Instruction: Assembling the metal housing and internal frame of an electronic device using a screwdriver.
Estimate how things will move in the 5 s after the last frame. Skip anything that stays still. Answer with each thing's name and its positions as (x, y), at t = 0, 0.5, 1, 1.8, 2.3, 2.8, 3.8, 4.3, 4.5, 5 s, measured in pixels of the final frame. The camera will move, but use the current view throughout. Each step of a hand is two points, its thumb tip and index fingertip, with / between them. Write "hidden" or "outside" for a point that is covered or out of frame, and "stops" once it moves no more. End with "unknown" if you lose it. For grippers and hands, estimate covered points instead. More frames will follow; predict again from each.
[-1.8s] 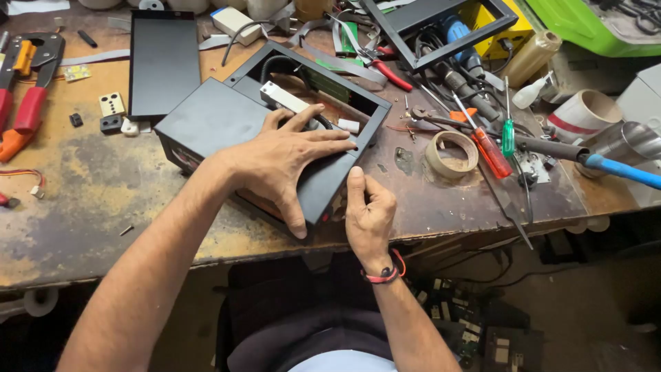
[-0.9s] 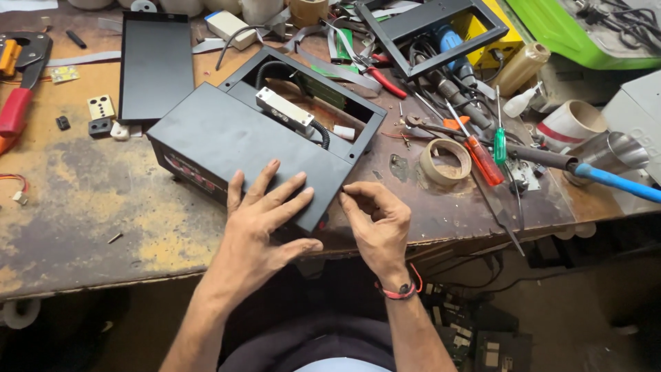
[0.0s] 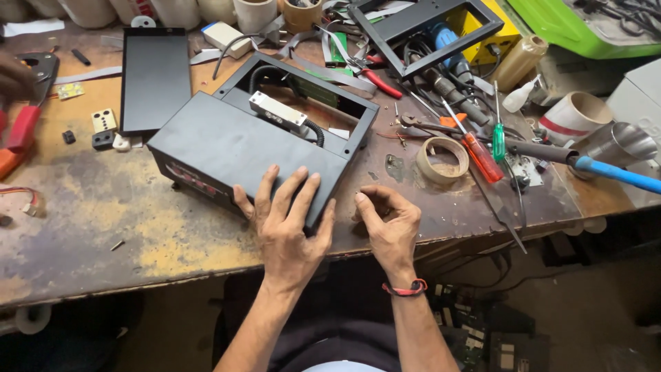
small metal screw: (359, 192) hidden hidden (353, 194) (358, 190) (340, 223) (347, 180) stops
small flat washer: hidden hidden hidden hidden hidden (335, 220) (347, 180) hidden hidden hidden
left hand: (331, 203)/(316, 179) (299, 244)/(282, 222) (182, 211)/(179, 194) (128, 153)/(133, 139) (182, 187)/(171, 170) (328, 228)/(330, 213) (333, 205)/(326, 148) (332, 208)/(332, 140) (337, 201)/(330, 139) (334, 190)/(329, 143)
right hand: (359, 197)/(360, 190) (356, 198)/(358, 191) (355, 199)/(357, 193) (355, 201)/(356, 194) (358, 199)/(358, 191) (343, 236)/(345, 224) (353, 186)/(350, 174) (347, 186)/(344, 173) (345, 184)/(346, 172) (345, 179)/(341, 186)

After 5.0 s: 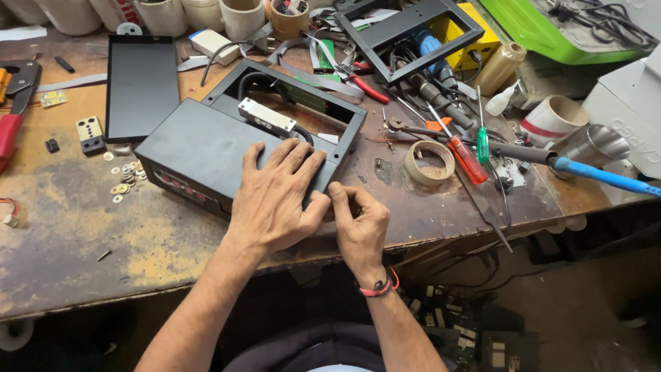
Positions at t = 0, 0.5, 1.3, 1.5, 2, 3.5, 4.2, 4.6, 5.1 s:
black metal device housing with frame: (252, 146) (253, 148) (250, 156) (246, 157) (246, 157) (233, 160) stops
small metal screw: hidden hidden hidden hidden hidden (384, 163) (365, 191) (328, 235) (327, 232)
small flat washer: hidden hidden hidden hidden hidden (228, 215) (310, 228) (320, 228) (324, 233)
left hand: (322, 197)/(316, 151) (279, 196)/(275, 156) (201, 213)/(175, 194) (199, 214)/(174, 196) (138, 201)/(119, 184) (212, 218)/(213, 205) (302, 235)/(303, 221) (315, 234)/(312, 220) (319, 241)/(321, 226)
right hand: (333, 186)/(330, 193) (346, 182)/(339, 195) (343, 175)/(351, 150) (337, 180)/(358, 145) (338, 178)/(347, 150) (388, 166)/(384, 163) (375, 197)/(367, 191) (336, 241)/(331, 228) (332, 238)/(326, 228)

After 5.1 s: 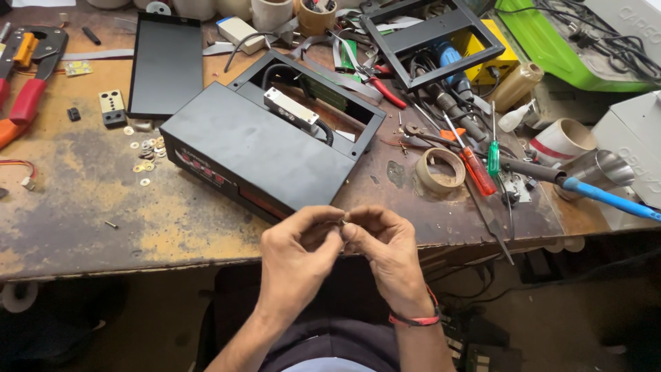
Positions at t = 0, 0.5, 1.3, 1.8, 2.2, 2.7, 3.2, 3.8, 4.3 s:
black metal device housing with frame: (273, 138) (273, 138) (294, 137) (339, 165) (295, 164) (292, 126) (315, 130) (329, 134) (332, 133)
left hand: (337, 228)/(340, 214) (189, 124)/(159, 109) (218, 110)/(205, 132) (290, 196)/(274, 181) (280, 210)/(249, 200) (346, 182)/(320, 188) (347, 235)/(334, 214) (300, 190)/(359, 164) (342, 196)/(352, 158)
right hand: (349, 227)/(343, 217) (360, 213)/(356, 204) (330, 221)/(343, 209) (437, 213)/(445, 207) (410, 168)/(411, 164) (376, 98)/(380, 93) (408, 137)/(406, 134) (402, 122)/(406, 120) (406, 186)/(408, 175)

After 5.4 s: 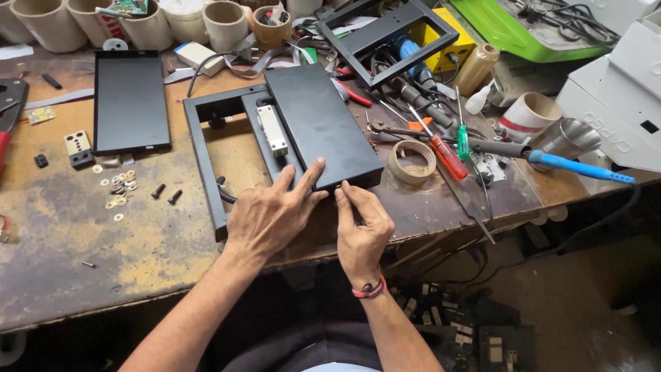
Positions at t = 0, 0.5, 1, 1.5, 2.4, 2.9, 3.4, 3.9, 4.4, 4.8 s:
left hand: (321, 195)/(320, 158) (320, 197)/(319, 158) (315, 211)/(321, 160) (289, 193)/(318, 162) (288, 191)/(315, 162) (282, 193)/(311, 163) (284, 190)/(311, 158) (290, 189)/(314, 157) (313, 180)/(362, 132) (378, 163)/(381, 132)
right hand: (339, 192)/(344, 183) (336, 190)/(343, 187) (348, 180)/(341, 198) (342, 184)/(346, 193) (382, 66)/(372, 69) (373, 49)/(372, 15) (341, 178)/(347, 175) (332, 181)/(334, 189) (340, 179)/(345, 183) (355, 168)/(353, 174)

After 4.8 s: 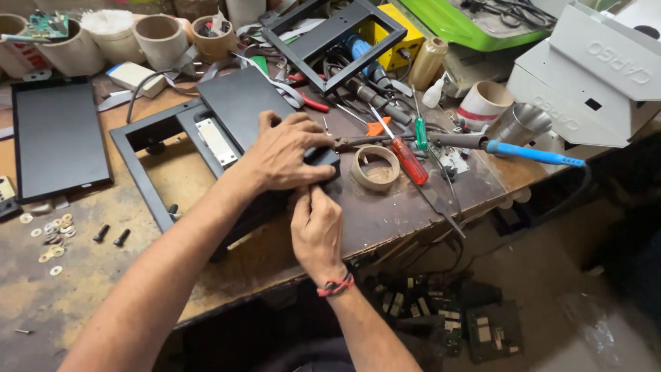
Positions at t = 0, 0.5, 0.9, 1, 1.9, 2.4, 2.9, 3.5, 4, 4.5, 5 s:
black metal device housing with frame: (227, 157) (226, 154) (217, 154) (217, 155) (209, 155) (208, 154) (210, 154) (215, 156) stops
red-handled screwdriver: (400, 147) (400, 147) (400, 147) (400, 147) (391, 186) (337, 247) (331, 252) (335, 247) (333, 249) (325, 249) (332, 244)
left hand: (330, 179)/(331, 145) (332, 171)/(330, 153) (321, 176)/(328, 158) (320, 174)/(327, 158) (262, 217)/(327, 151) (278, 215)/(325, 152) (278, 212)/(325, 151) (281, 209)/(327, 152) (277, 215)/(330, 152) (278, 211)/(331, 154) (285, 210)/(331, 155)
right hand: (305, 189)/(305, 194) (298, 194)/(300, 203) (288, 195)/(294, 192) (294, 190)/(296, 199) (391, 190)/(394, 174) (336, 263)/(346, 236) (340, 261)/(346, 244) (338, 251)/(346, 251) (336, 257)/(339, 258) (316, 260)/(311, 255) (329, 251)/(320, 235)

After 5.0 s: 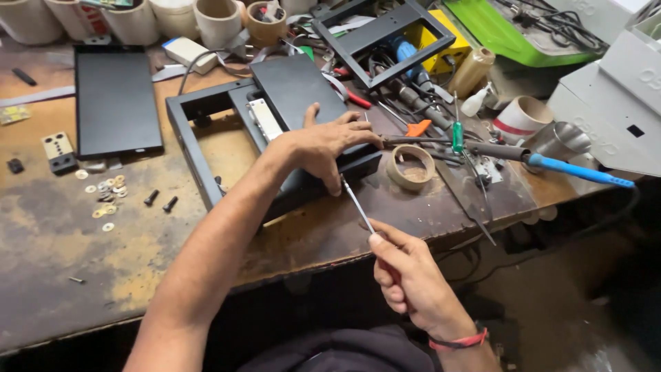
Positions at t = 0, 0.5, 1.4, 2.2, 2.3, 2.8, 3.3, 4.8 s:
black metal device housing with frame: (274, 134) (269, 144) (307, 152) (312, 188) (311, 187) (305, 187) (293, 164) (279, 149)
red-handled screwdriver: (374, 234) (418, 198) (416, 191) (330, 315) (341, 318) (427, 249) (364, 234) (395, 248)
left hand: (328, 197)/(376, 149) (299, 144)/(258, 93) (307, 163)/(301, 128) (325, 185)/(327, 174) (323, 185)/(325, 169) (380, 298)/(298, 200) (328, 260)/(259, 169) (332, 203)/(321, 186)
right hand: (374, 240)/(362, 225) (412, 188)/(403, 189) (424, 167)/(408, 179) (323, 291)/(302, 296) (341, 317)/(316, 304) (421, 249)/(407, 238) (355, 227)/(346, 204) (403, 251)/(401, 242)

